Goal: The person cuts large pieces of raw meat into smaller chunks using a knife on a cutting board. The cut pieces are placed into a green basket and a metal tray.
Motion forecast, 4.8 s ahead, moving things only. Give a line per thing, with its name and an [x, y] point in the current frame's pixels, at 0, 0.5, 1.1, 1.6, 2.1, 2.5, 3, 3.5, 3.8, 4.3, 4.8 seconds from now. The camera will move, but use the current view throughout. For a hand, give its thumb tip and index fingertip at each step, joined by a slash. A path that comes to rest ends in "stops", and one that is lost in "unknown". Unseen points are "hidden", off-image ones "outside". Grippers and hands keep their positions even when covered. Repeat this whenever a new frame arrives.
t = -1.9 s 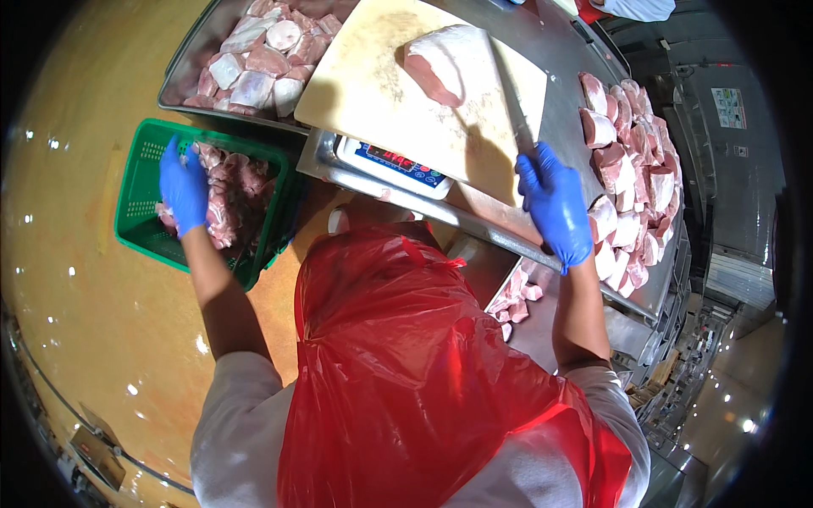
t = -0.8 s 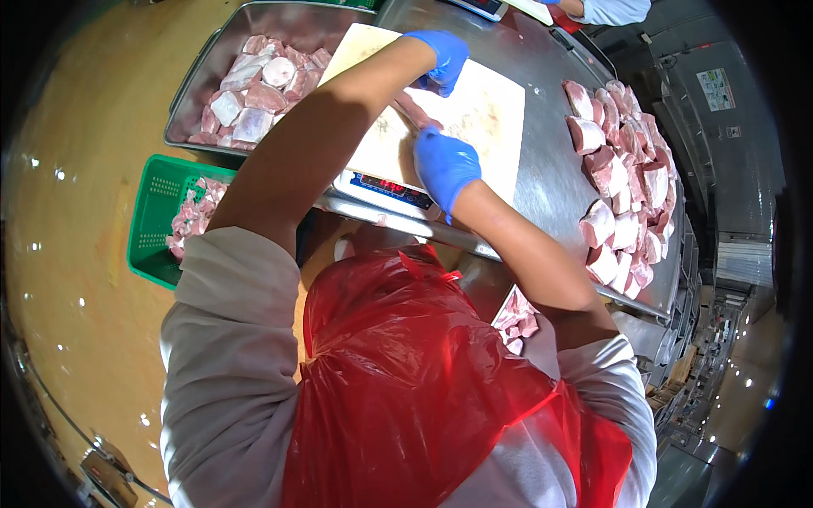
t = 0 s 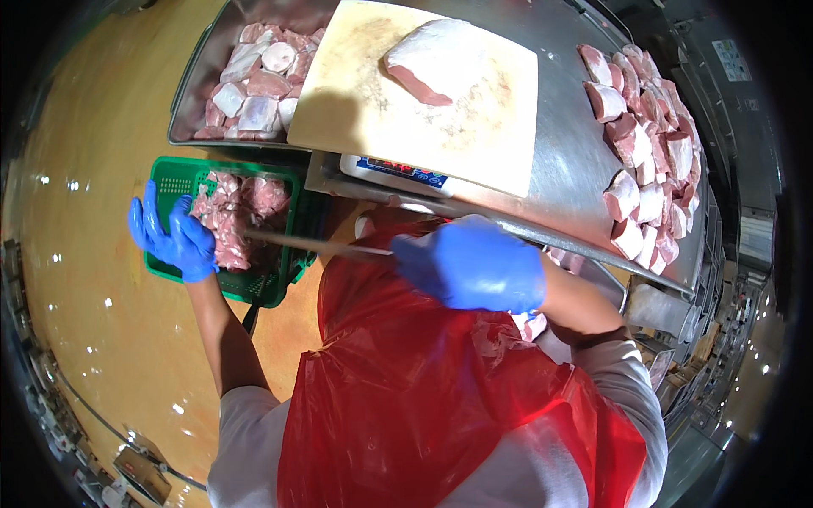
long knife with black handle: [349, 250] [505, 81] [437, 74] [528, 112] [441, 103] [581, 145] [490, 104] [476, 109] [433, 116] [496, 182] [426, 139]
fat-capped pork loin chunk: [434, 61] [435, 62] [445, 59] [445, 59] [451, 62] [446, 66] [447, 68] [427, 110] [430, 106] stops
small fatty meat trimming: hidden hidden hidden hidden [414, 110] [221, 216] hidden hidden hidden hidden hidden
left hand: [188, 199]/[180, 179] [390, 58]/[391, 34] [398, 140]/[405, 117] [421, 114]/[418, 97] [413, 108]/[407, 109] [237, 206]/[224, 204] [470, 32]/[469, 24] [382, 117]/[383, 103] [389, 168]/[392, 155] [420, 149]/[413, 135] [409, 150]/[399, 146]
right hand: [415, 264]/[413, 248] [511, 116]/[511, 118] [457, 106]/[467, 100] [543, 139]/[550, 137] [467, 124]/[474, 118] [579, 163]/[574, 171] [493, 98]/[469, 106] [478, 114]/[473, 137] [445, 148]/[454, 152] [495, 209]/[505, 214] [454, 179]/[458, 177]

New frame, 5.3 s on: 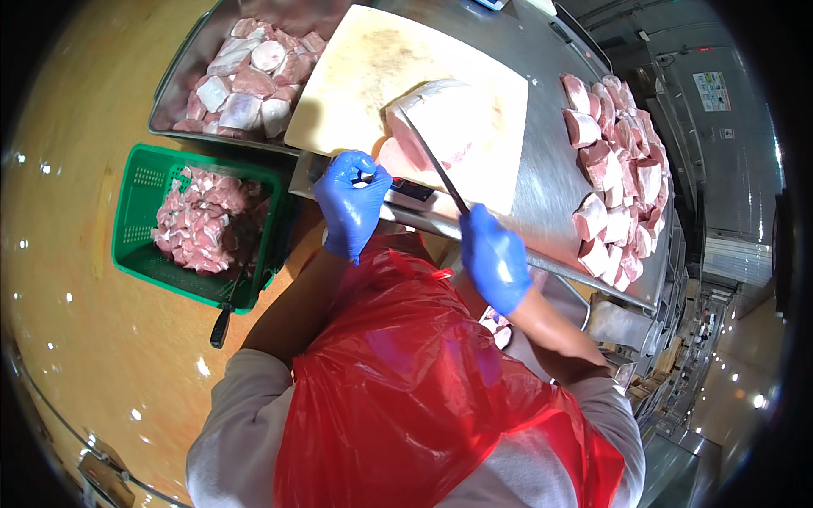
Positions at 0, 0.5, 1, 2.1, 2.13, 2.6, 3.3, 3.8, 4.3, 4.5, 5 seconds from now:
long knife with black handle: [447, 184] [466, 217] [533, 151] [560, 275] [557, 285] [556, 331] [587, 266] [575, 197] [529, 152] [464, 145] [401, 111]
oblong pork loin chunk: [589, 217] [589, 217] [589, 217] [589, 217] [589, 217] [592, 215] [565, 139] [436, 112] stops
thin pink meat slice: [396, 161] [288, 160] hidden hidden hidden hidden hidden hidden hidden hidden hidden
left hand: [379, 171]/[371, 171] [271, 177]/[267, 180] [201, 158]/[195, 141] [555, 198]/[577, 178] [559, 209]/[581, 191] [583, 233]/[590, 199] [572, 155]/[566, 121] [338, 98]/[333, 43] [306, 123]/[306, 106] [360, 131]/[359, 110] [388, 134]/[385, 130]
right hand: [462, 221]/[472, 222] [494, 250]/[501, 247] [533, 154]/[515, 152] [549, 277]/[540, 272] [547, 287]/[538, 283] [551, 326]/[545, 322] [580, 268]/[573, 265] [566, 202]/[555, 207] [511, 171]/[508, 172] [464, 182]/[471, 182] [418, 152]/[423, 145]

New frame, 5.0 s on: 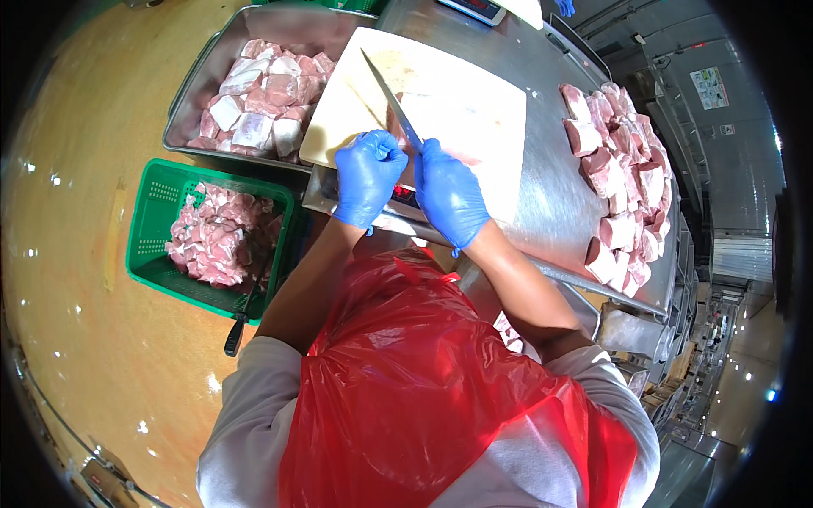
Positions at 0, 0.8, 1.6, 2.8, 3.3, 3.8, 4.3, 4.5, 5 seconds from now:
long knife with black handle: [406, 127] [493, 156] [523, 222] [412, 121] [521, 125] [424, 106] [433, 138] [447, 142] [447, 150]
oblong pork loin chunk: [442, 127] [450, 134] [454, 135] [454, 135] [439, 96] [425, 84] stops
thin strip of pork fat: hidden hidden hidden hidden hidden hidden [400, 135] [423, 146] [407, 134]
left hand: [396, 150]/[393, 145] [451, 189]/[451, 174] [312, 178]/[303, 173] [401, 165]/[399, 156] [445, 153]/[443, 145] [383, 121]/[380, 115] [379, 126]/[376, 127] [402, 142]/[400, 137] [393, 125]/[392, 119]
right hand: [424, 165]/[428, 159] [502, 194]/[508, 192] [548, 243]/[551, 238] [433, 144]/[435, 136] [527, 148]/[530, 148] [436, 136]/[446, 133] [454, 160]/[464, 156] [470, 164]/[478, 157] [473, 173]/[477, 165]

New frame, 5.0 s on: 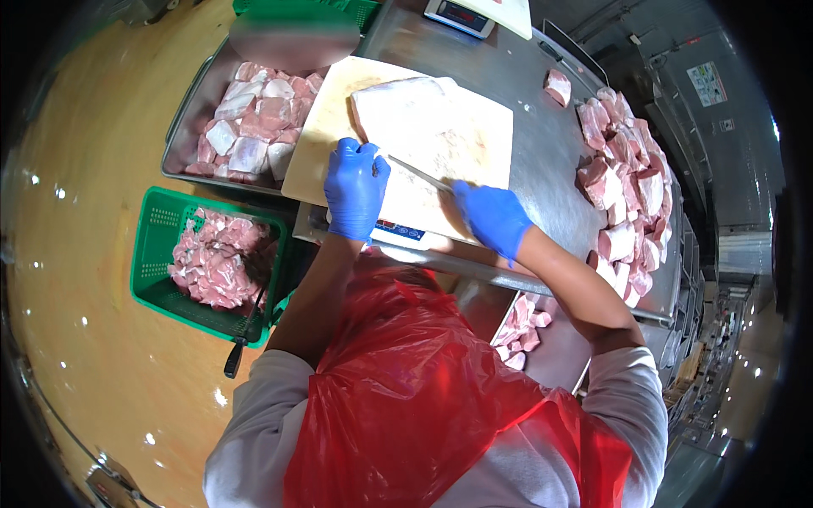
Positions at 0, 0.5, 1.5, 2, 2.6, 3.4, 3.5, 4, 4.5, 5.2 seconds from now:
long knife with black handle: [429, 179] [487, 120] [555, 340] [548, 388] [567, 341] [461, 217] [424, 206] [354, 162] [401, 200] [473, 227]
thick pork chunk with white fat: [601, 271] [601, 271] [601, 271] [599, 280] [592, 199] [385, 148] [385, 148] [386, 140] [386, 148] [386, 148]
left hand: [373, 157]/[372, 151] [315, 160]/[307, 158] [572, 265]/[582, 251] [584, 282]/[604, 263] [572, 210]/[577, 172] [322, 189]/[324, 169] [328, 184]/[330, 165] [346, 178]/[342, 172] [349, 189]/[344, 179] [212, 245]/[195, 230]
right hand: [456, 202]/[461, 192] [479, 116]/[470, 123] [549, 337]/[540, 342] [542, 387]/[536, 387] [562, 342]/[557, 345] [458, 253]/[464, 251] [431, 248]/[438, 243] [377, 207]/[379, 195] [433, 253]/[435, 232] [482, 266]/[491, 259]

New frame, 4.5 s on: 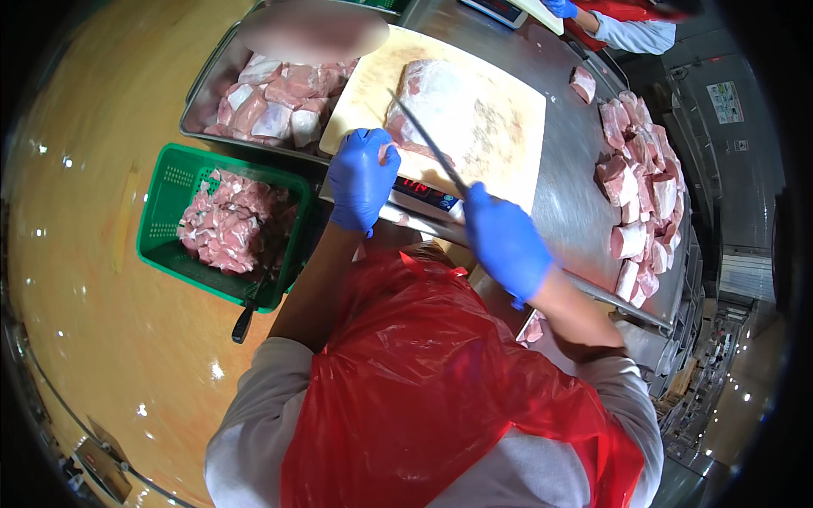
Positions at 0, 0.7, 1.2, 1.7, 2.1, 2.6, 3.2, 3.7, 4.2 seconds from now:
long knife with black handle: [445, 163] [509, 198] [427, 146] [507, 188] [485, 117] [452, 132] [507, 196] [397, 126] [521, 182]
narrow pink meat strip: hidden hidden hidden hidden hidden hidden hidden [406, 153] [352, 173]
left hand: [390, 148]/[387, 137] [235, 198]/[218, 182] [388, 147]/[384, 128] [225, 211]/[213, 212] [413, 116]/[417, 92] [396, 113]/[379, 111] [367, 169]/[357, 172] [407, 163]/[399, 165] [328, 183]/[325, 186]
right hand: [473, 217]/[475, 197] [516, 237]/[524, 231] [445, 181]/[453, 176] [515, 221]/[514, 221] [478, 123]/[468, 131] [463, 161]/[466, 168] [530, 210]/[533, 201] [423, 151]/[428, 144] [547, 194]/[549, 187]

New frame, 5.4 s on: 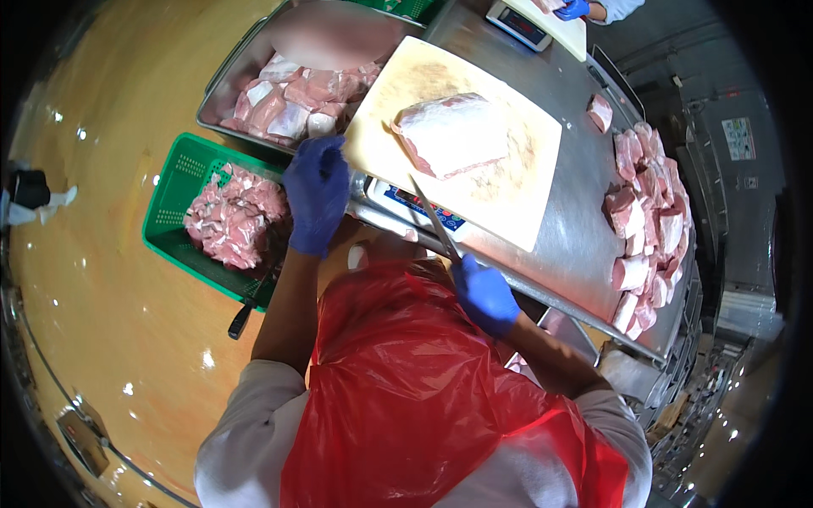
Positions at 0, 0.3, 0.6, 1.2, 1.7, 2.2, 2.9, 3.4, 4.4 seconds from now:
long knife with black handle: [442, 235] [453, 163] [421, 136] [433, 142] [415, 173] [502, 189] [530, 129] [516, 184] [532, 172]
small pale meat sliver: hidden hidden hidden [405, 131] [388, 138] hidden hidden hidden hidden
left hand: [339, 157]/[340, 137] [400, 135]/[404, 120] [390, 139]/[387, 133] [405, 134]/[401, 125] [382, 136]/[373, 132] [321, 147]/[319, 132] [415, 159]/[401, 119] [409, 53]/[412, 31] [464, 181]/[465, 173]
right hand: [455, 270]/[466, 267] [448, 201]/[457, 202] [419, 162]/[430, 162] [433, 183]/[449, 179] [426, 208]/[432, 199] [496, 219]/[504, 223] [525, 133]/[511, 137] [508, 206]/[496, 208] [552, 190]/[552, 183]

